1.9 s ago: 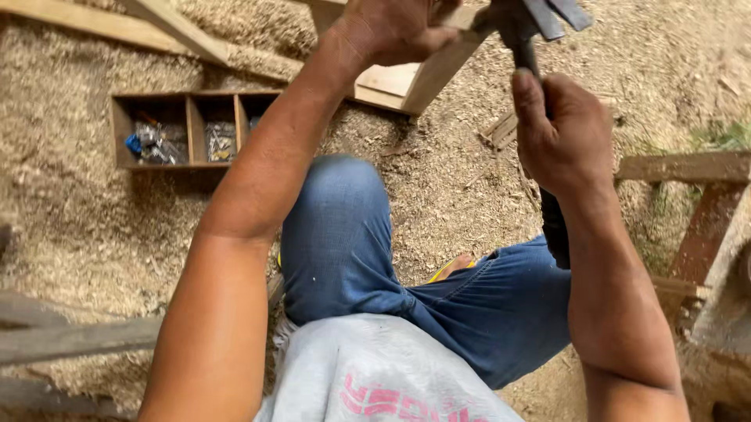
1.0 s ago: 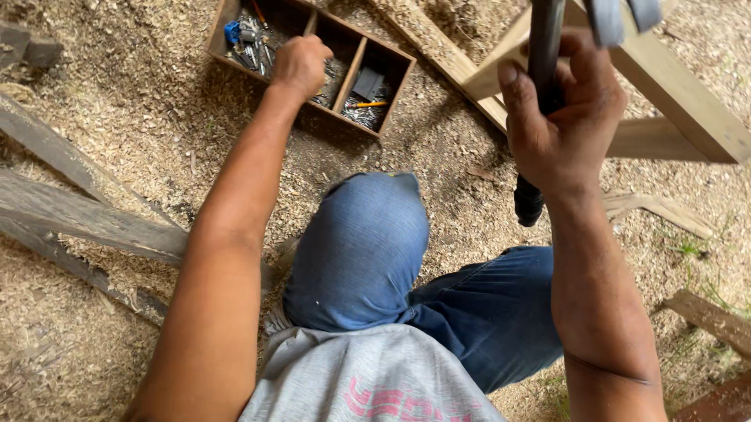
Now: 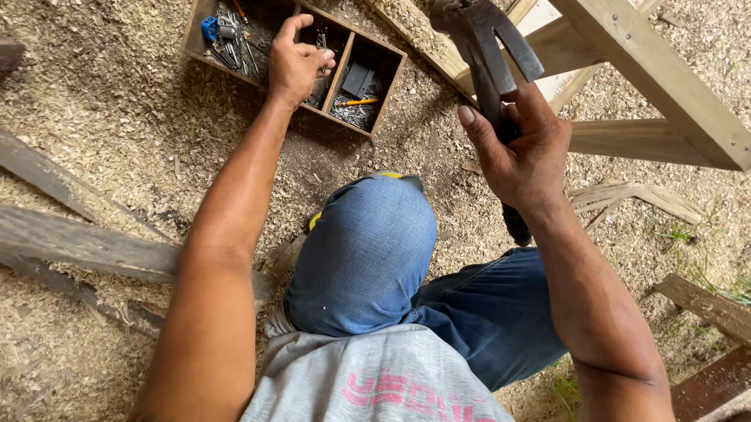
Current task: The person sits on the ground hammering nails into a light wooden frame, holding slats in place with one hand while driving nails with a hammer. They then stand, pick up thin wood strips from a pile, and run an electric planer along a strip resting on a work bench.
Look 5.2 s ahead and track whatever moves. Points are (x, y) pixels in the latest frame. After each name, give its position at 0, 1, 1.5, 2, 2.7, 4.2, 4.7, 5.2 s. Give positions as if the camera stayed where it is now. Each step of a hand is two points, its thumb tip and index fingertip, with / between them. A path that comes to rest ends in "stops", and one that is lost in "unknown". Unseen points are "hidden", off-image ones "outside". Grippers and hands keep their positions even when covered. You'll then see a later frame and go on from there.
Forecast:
claw hammer with black grip: (495, 105) (526, 87) outside hidden hidden hidden hidden hidden
small metal nail: (322, 41) (466, 83) hidden hidden hidden hidden hidden hidden
left hand: (326, 50)/(308, 16) (453, 33)/(450, 42) outside unknown
right hand: (465, 111)/(485, 82) (481, 114)/(499, 88) outside unknown

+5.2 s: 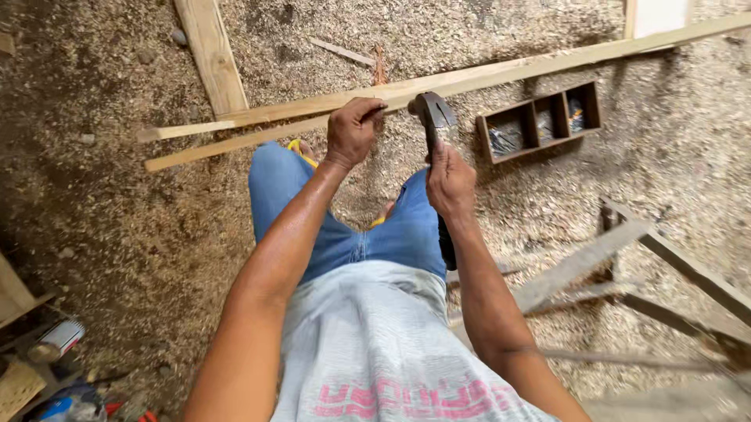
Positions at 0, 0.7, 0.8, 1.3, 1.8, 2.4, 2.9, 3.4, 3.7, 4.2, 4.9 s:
claw hammer with black grip: (437, 152) (444, 128) (442, 130) (450, 148) (472, 152) (434, 140) (441, 139) (436, 138) (436, 134) (424, 120) (494, 131)
light wooden frame: (452, 82) (452, 82) (452, 82) (452, 82) (452, 82) (452, 82) (416, 92) (410, 85) (409, 83) (407, 81) (407, 77)
left hand: (381, 112)/(382, 104) (397, 92)/(402, 91) (397, 90)/(401, 90) (398, 93)/(401, 93) (399, 89)/(400, 91) (397, 86)/(398, 92) (390, 105)/(374, 90) (394, 95)/(368, 86) (396, 90)/(369, 83) (398, 90)/(373, 81) (402, 86)/(373, 79)
right hand: (440, 143)/(433, 158) (445, 127)/(442, 143) (443, 127)/(440, 143) (443, 160)/(434, 154) (465, 172)/(453, 174) (433, 145)/(431, 160) (444, 140)/(435, 158) (439, 139)/(432, 157) (438, 137)/(431, 153) (428, 121)/(427, 140) (478, 151)/(470, 146)

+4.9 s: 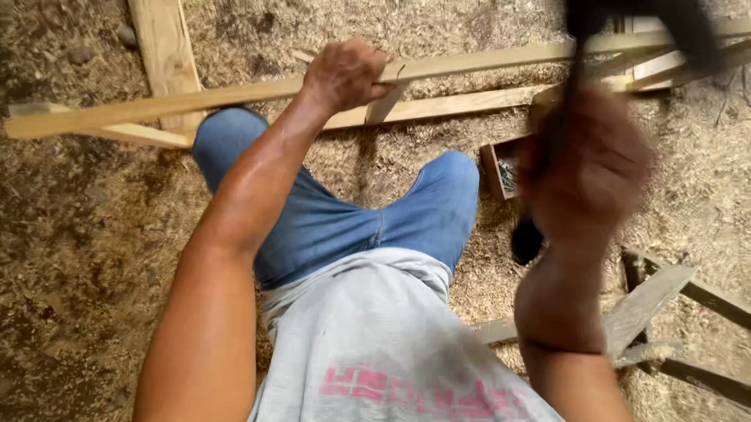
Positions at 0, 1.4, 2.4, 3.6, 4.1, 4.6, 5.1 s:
claw hammer with black grip: (569, 94) (418, 157) (420, 150) (415, 157) (422, 147) (448, 151) (443, 147)
left hand: (399, 88)/(362, 78) (363, 92)/(360, 82) (382, 104)/(364, 87) (373, 92)/(365, 84) (384, 101)/(363, 81) (381, 90)/(364, 80) (375, 88)/(362, 81)
right hand: (545, 124)/(522, 126) (421, 155)/(421, 184) (416, 158)/(423, 155) (401, 169)/(416, 157) (408, 158)/(427, 149) (434, 166)/(452, 156) (428, 158)/(446, 146)

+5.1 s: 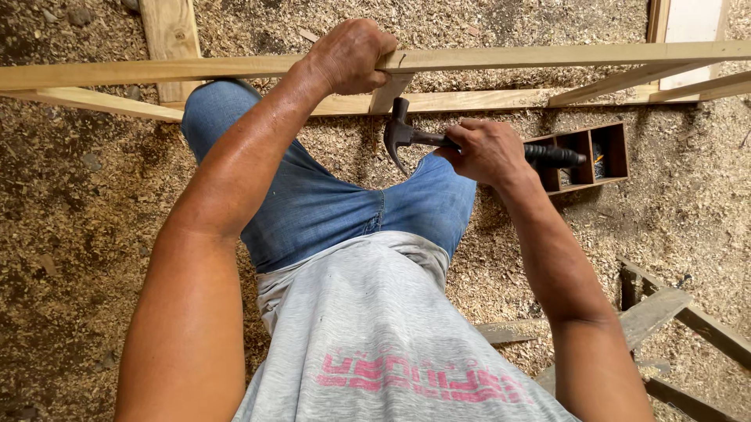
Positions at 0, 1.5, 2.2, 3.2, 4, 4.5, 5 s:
claw hammer with black grip: (452, 143) (452, 97) (453, 99) (642, 219) (458, 100) (448, 93) (450, 92)
right hand: (435, 153)/(455, 142) (442, 96)/(449, 111) (443, 98)/(449, 116) (738, 188)/(665, 143) (466, 102)/(459, 132) (449, 92)/(446, 121) (452, 90)/(446, 117)

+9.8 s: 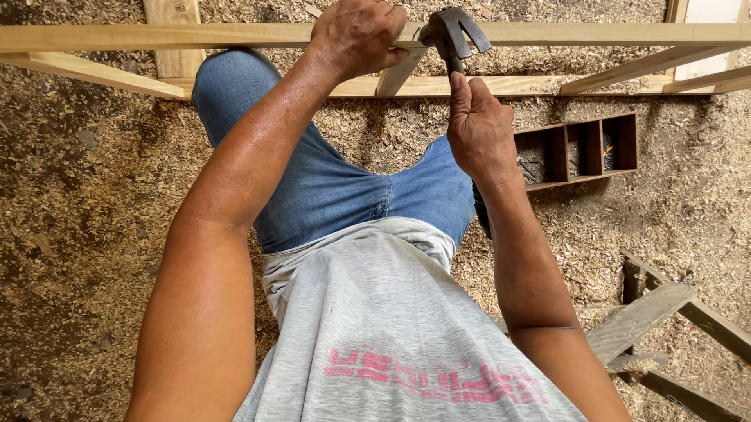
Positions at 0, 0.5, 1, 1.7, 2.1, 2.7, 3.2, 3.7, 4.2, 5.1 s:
claw hammer with black grip: (456, 76) (456, 76) (457, 74) (512, 50) (456, 68) (467, 78) (472, 79) (652, 139) (611, 63) (448, 67)
left hand: (402, 57)/(384, 31) (405, 51)/(384, 36) (410, 51)/(381, 39) (408, 43)/(384, 32) (415, 37)/(390, 27) (396, 51)/(377, 36) (388, 49)/(378, 32) (402, 46)/(366, 34) (413, 51)/(366, 35) (366, 39)/(362, 38)
right hand: (457, 78)/(459, 109) (456, 78)/(458, 108) (457, 75)/(458, 109) (528, 70)/(511, 114) (456, 73)/(457, 113) (474, 79)/(465, 115) (462, 93)/(466, 107) (675, 82)/(640, 110) (651, 63)/(621, 55) (465, 70)/(466, 97)

